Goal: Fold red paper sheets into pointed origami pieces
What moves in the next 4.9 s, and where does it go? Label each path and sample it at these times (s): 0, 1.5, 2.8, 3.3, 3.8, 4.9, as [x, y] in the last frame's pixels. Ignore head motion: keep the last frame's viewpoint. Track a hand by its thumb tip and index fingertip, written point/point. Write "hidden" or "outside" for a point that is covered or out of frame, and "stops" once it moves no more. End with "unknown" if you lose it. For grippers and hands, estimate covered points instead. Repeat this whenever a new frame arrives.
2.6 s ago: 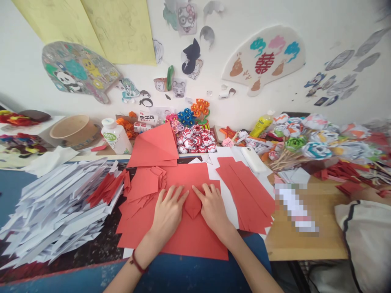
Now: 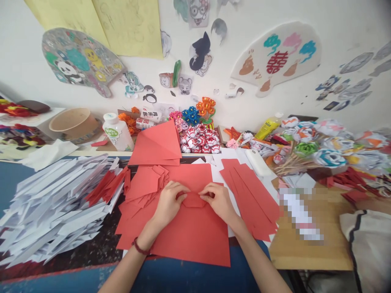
left hand: [185, 193]/[190, 192] [183, 205]/[191, 197] [185, 204]/[185, 206] [186, 202]/[186, 205] [185, 199]/[184, 203] [174, 206]/[188, 202]
right hand: [202, 194]/[200, 196] [213, 205]/[200, 198] [205, 204]/[203, 204] [204, 203]/[204, 205] [203, 200]/[204, 204] [205, 201]/[207, 197]

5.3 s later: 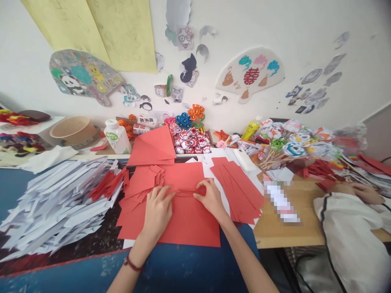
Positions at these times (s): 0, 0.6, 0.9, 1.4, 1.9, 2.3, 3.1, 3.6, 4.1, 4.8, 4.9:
red folded paper piece: [185, 193] [190, 194] [190, 193] [189, 192] [177, 207] [113, 178] stops
red folded paper piece: hidden hidden hidden hidden hidden hidden [182, 197] [187, 205] [185, 199] [188, 196] [188, 196]
left hand: [169, 197]/[177, 191] [184, 191]/[183, 190] [181, 195]/[180, 198] [181, 197]/[181, 200] [165, 213]/[168, 214] [116, 190]/[117, 177] [174, 200]/[182, 194] [179, 206]/[182, 205] [174, 201]/[178, 197] [177, 208]/[186, 197] [177, 208]/[186, 196]
right hand: [197, 194]/[198, 188] [195, 193]/[197, 193] [199, 194]/[198, 199] [194, 194]/[192, 197] [185, 203]/[177, 209] [194, 193]/[191, 194] [190, 197]/[182, 190] [195, 205]/[191, 207] [195, 199]/[194, 202] [196, 192]/[194, 194] [196, 191]/[194, 192]

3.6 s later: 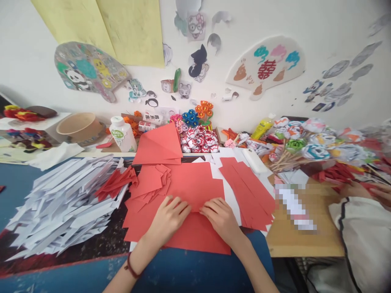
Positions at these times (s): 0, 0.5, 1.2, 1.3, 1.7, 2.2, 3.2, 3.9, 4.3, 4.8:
red folded paper piece: [195, 209] [193, 202] [196, 198] [196, 198] [195, 200] [195, 199] [190, 201] [193, 200] [192, 200] [199, 188]
left hand: [187, 210]/[191, 209] [182, 204]/[186, 200] [185, 212]/[194, 200] [185, 211]/[194, 199] [186, 212]/[194, 200] [185, 211]/[194, 199] [173, 209]/[185, 200] [171, 209]/[182, 199] [171, 209]/[178, 198] [187, 193]/[189, 193]
right hand: [204, 210]/[200, 211] [204, 202]/[203, 206] [204, 195]/[202, 197] [205, 194]/[203, 194] [205, 214]/[196, 201] [205, 214]/[197, 199] [207, 215]/[195, 201] [217, 220]/[205, 202] [216, 219]/[207, 203] [211, 189]/[209, 180]

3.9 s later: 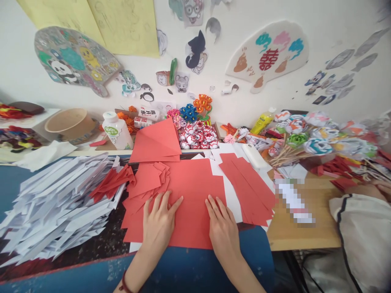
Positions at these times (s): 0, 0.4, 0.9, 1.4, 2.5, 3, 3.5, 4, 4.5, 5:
red folded paper piece: [193, 198] [192, 198] [199, 186] [197, 186] [194, 202] stops
left hand: [171, 208]/[182, 197] [170, 207]/[177, 196] [187, 191]/[189, 191] [198, 192]/[197, 182] [186, 188]/[189, 191] [188, 191]/[193, 188] [188, 194]/[195, 188] [185, 199]/[194, 190] stops
right hand: [219, 217]/[205, 200] [217, 216]/[208, 200] [212, 186]/[209, 177] [199, 184]/[196, 179] [200, 187]/[197, 188] [201, 190]/[194, 188] [201, 192]/[192, 187] [205, 194]/[193, 187] [204, 194]/[194, 187] [214, 200]/[197, 187]

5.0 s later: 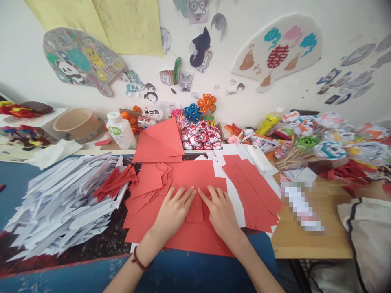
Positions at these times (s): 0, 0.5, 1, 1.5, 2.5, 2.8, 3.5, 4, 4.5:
red folded paper piece: [195, 207] [194, 206] [196, 194] [195, 201] [193, 200] stops
left hand: [185, 203]/[197, 192] [183, 200]/[194, 186] [185, 196]/[184, 188] [189, 188]/[191, 183] [187, 186]/[188, 189] [187, 191]/[191, 187] [187, 193]/[191, 188] [187, 195]/[191, 189] [186, 196]/[192, 188]
right hand: [216, 203]/[199, 190] [200, 186]/[200, 188] [209, 187]/[210, 189] [200, 205]/[198, 195] [199, 185]/[197, 187] [200, 190]/[193, 189] [199, 191]/[190, 188] [199, 194]/[190, 185] [201, 196]/[190, 185]

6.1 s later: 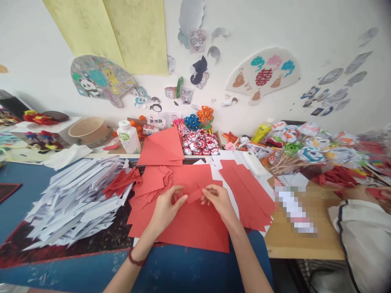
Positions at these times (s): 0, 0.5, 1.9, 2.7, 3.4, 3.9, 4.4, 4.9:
red folded paper piece: [194, 195] [196, 198] [195, 182] stops
left hand: [186, 195]/[184, 191] [190, 196]/[188, 199] [188, 179]/[192, 178] [189, 184]/[191, 183] [187, 187]/[191, 186] [184, 187]/[189, 183] [187, 185]/[187, 186] [188, 184]/[187, 187]
right hand: [203, 188]/[202, 192] [203, 194]/[207, 199] [202, 180]/[200, 178] [205, 181]/[198, 182] [207, 184]/[201, 187] [206, 189]/[201, 182] [201, 191]/[202, 187] [202, 184]/[203, 186]

